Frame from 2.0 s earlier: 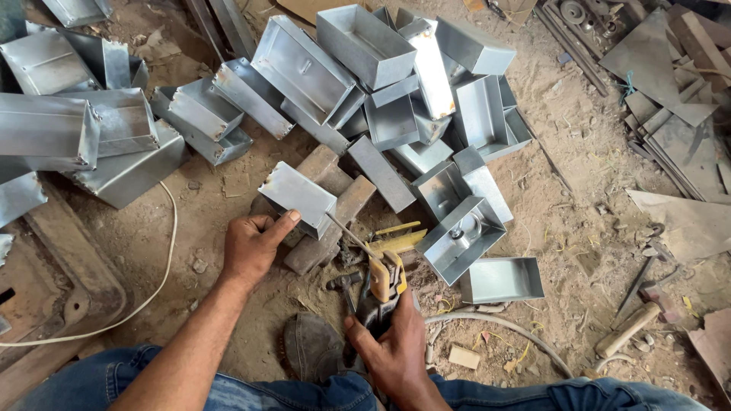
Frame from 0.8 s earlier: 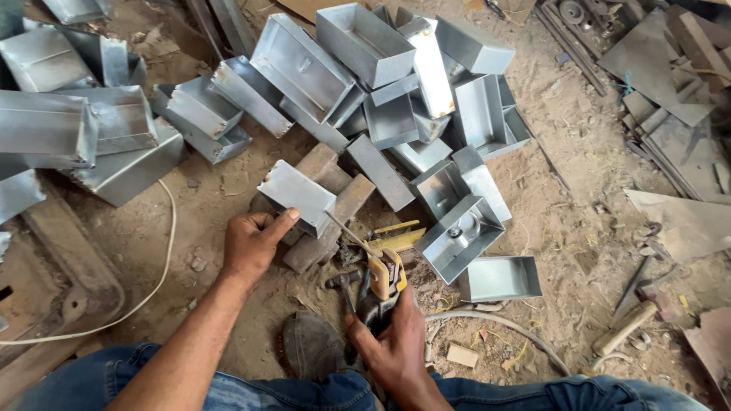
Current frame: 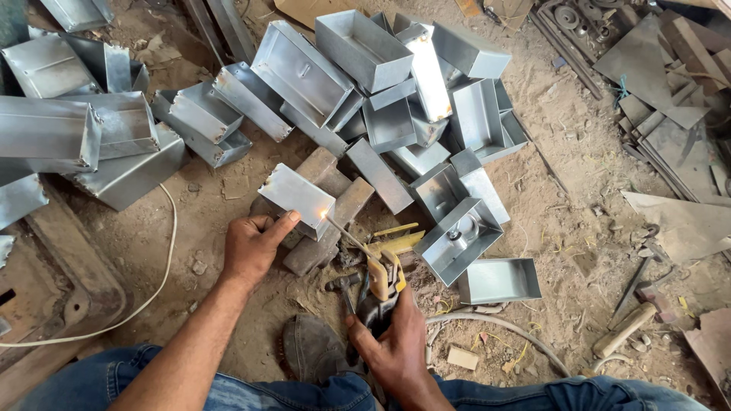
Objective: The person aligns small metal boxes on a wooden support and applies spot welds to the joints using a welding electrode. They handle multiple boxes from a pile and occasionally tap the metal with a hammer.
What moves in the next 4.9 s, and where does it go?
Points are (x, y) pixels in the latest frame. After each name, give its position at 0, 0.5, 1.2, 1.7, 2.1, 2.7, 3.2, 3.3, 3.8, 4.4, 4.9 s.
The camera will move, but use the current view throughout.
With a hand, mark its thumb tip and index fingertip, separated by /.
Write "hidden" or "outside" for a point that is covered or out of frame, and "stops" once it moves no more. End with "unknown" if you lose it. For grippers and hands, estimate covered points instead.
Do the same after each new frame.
yellow and black welding electrode holder with rod: (384, 283) (384, 282) (383, 283) (388, 279) (382, 279) (380, 279) (406, 273) (407, 272) (384, 272) (375, 278) (375, 277)
left hand: (294, 218)/(273, 247) (293, 218)/(272, 247) (290, 216)/(268, 246) (290, 215)/(277, 242) (293, 215)/(270, 245) (289, 212)/(274, 242) (288, 214)/(267, 244) (287, 212)/(263, 243) (317, 290)/(333, 309) (378, 365)/(354, 329) (377, 365)/(354, 335)
right hand: (358, 314)/(381, 283) (352, 315)/(379, 276) (350, 324)/(375, 282) (353, 311)/(385, 268) (353, 317)/(378, 273) (349, 310)/(378, 277) (367, 299)/(398, 271) (368, 299)/(398, 272) (347, 307)/(377, 280) (343, 315)/(370, 278) (354, 311)/(369, 288)

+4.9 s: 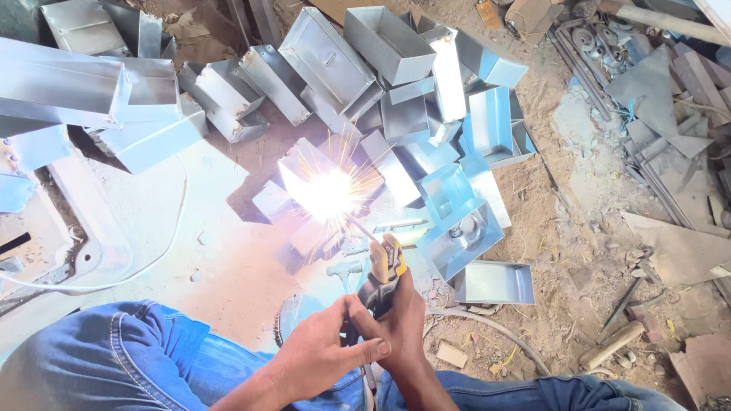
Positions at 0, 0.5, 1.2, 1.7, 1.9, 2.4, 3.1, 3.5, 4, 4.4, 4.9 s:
yellow and black welding electrode holder with rod: (386, 266) (386, 266) (386, 268) (398, 272) (400, 271) (390, 271) (408, 274) (403, 273) (400, 269) stops
left hand: (385, 348)/(360, 320) (385, 352)/(359, 321) (381, 348)/(362, 324) (389, 356)/(365, 314) (388, 356)/(360, 314) (390, 354)/(359, 322) (392, 357)/(377, 311) (390, 357)/(367, 313) stops
right hand: (363, 296)/(379, 277) (354, 299)/(382, 268) (353, 301)/(381, 274) (360, 298)/(394, 273) (359, 300)/(392, 266) (357, 302)/(388, 266) (368, 298)/(399, 279) (366, 298)/(399, 262) (361, 299)/(393, 269) (362, 298)/(392, 265) (360, 298)/(387, 274)

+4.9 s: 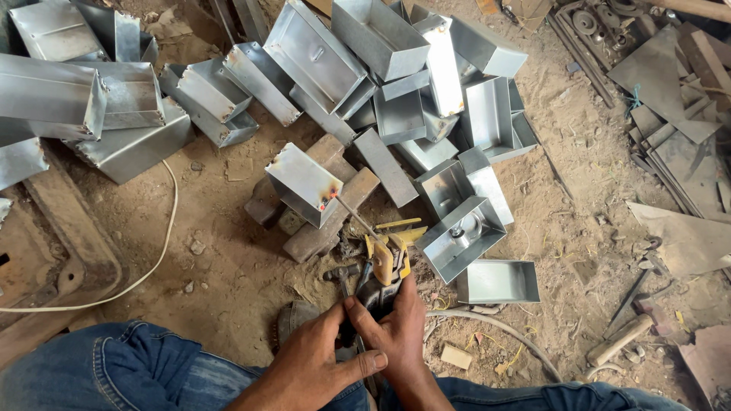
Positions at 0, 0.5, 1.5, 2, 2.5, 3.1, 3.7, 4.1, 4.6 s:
yellow and black welding electrode holder with rod: (388, 267) (388, 269) (389, 267) (388, 275) (396, 268) (398, 255) (397, 256) (410, 260) (432, 238)
left hand: (383, 359)/(356, 311) (383, 360)/(361, 314) (382, 361)/(357, 298) (378, 361)/(360, 312) (381, 361)/(353, 294) (383, 357)/(347, 292) (385, 361)/(356, 289) (382, 363)/(354, 290) (353, 331)/(338, 274)
right hand: (352, 301)/(379, 275) (356, 301)/(390, 250) (354, 301)/(382, 267) (356, 304)/(382, 265) (355, 298)/(384, 267) (355, 289)/(386, 260) (359, 291)/(388, 252) (368, 290)/(392, 269) (387, 268)/(410, 248)

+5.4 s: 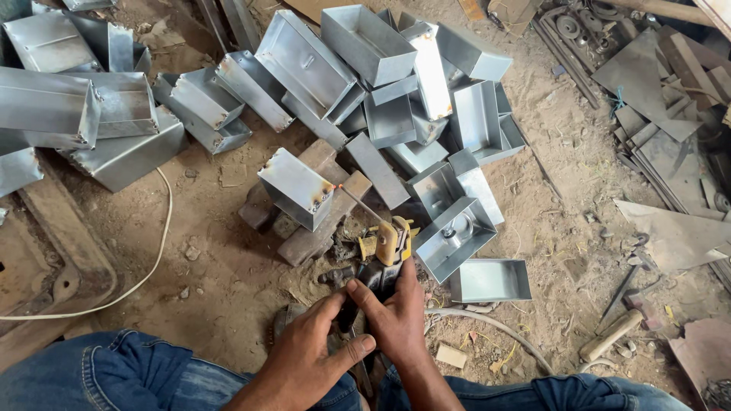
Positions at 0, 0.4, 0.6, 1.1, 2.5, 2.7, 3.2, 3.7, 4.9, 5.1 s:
small rectangular sheet metal box: (296, 187) (296, 187) (296, 187) (296, 187) (286, 187) (285, 186) (282, 193) (286, 200) stops
yellow and black welding electrode holder with rod: (392, 250) (389, 252) (389, 251) (400, 252) (427, 263) (431, 262) (432, 262) (433, 258) (397, 254) (394, 258)
left hand: (366, 335)/(341, 292) (368, 341)/(340, 297) (369, 343)/(340, 297) (371, 343)/(351, 282) (319, 230)/(305, 224) (312, 224)/(301, 225) (292, 205)/(287, 205) (283, 202)/(281, 204) (272, 201)/(274, 201) (283, 208)/(285, 209)
right hand: (351, 284)/(378, 256) (350, 286)/(377, 256) (350, 286)/(377, 253) (359, 282)/(385, 249) (396, 273)/(404, 260) (397, 271)/(407, 261) (400, 272)/(409, 262) (397, 272)/(408, 267) (363, 283)/(386, 264) (356, 285)/(381, 265)

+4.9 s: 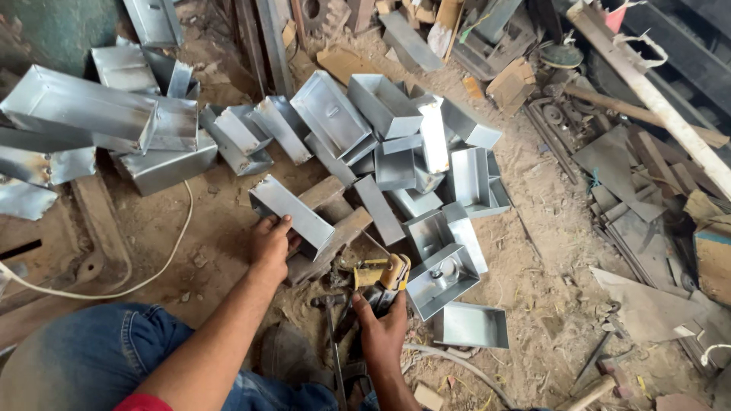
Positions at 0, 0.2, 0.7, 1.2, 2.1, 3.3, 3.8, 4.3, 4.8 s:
yellow and black welding electrode holder with rod: (391, 280) (387, 282) (377, 283) (376, 288) (366, 291) (362, 299) stops
left hand: (287, 217)/(287, 218) (295, 225)/(296, 227) (299, 263)/(299, 230) (294, 267)/(294, 230) (331, 367)/(313, 342) (275, 274)/(296, 232) (280, 272)/(295, 233) stops
right hand: (357, 300)/(379, 288) (351, 300)/(375, 287) (347, 305)/(367, 290) (346, 309)/(368, 290) (336, 316)/(361, 296) (331, 323)/(355, 308) (331, 333)/(352, 319) (330, 323)/(352, 308) (330, 324)/(352, 306)

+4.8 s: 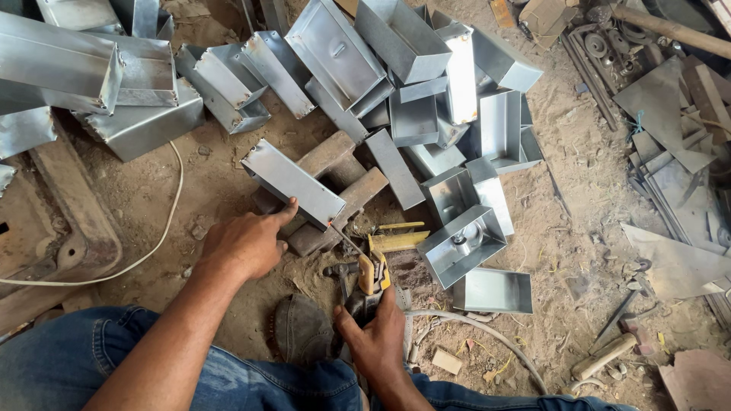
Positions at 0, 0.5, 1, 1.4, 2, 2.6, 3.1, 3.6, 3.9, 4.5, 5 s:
yellow and black welding electrode holder with rod: (372, 280) (376, 280) (375, 281) (374, 281) (396, 277) (384, 273) (381, 274) (379, 274) (378, 273) (397, 271) (393, 269)
left hand: (285, 248)/(293, 204) (285, 247)/(294, 204) (287, 247)/(295, 203) (287, 247)/(293, 204) (289, 246)/(291, 206) (343, 344)/(328, 316) (349, 366)/(318, 340) (346, 359)/(321, 335) (346, 355)/(337, 331) (350, 363)/(327, 336) (349, 359)/(328, 331)
right hand: (341, 309)/(365, 285) (342, 310)/(365, 288) (344, 310)/(366, 289) (342, 313)/(367, 284) (358, 299)/(383, 282) (352, 298)/(377, 276) (353, 306)/(375, 284) (351, 306)/(374, 284) (354, 312)/(377, 275) (362, 294)/(387, 270) (358, 293)/(379, 274)

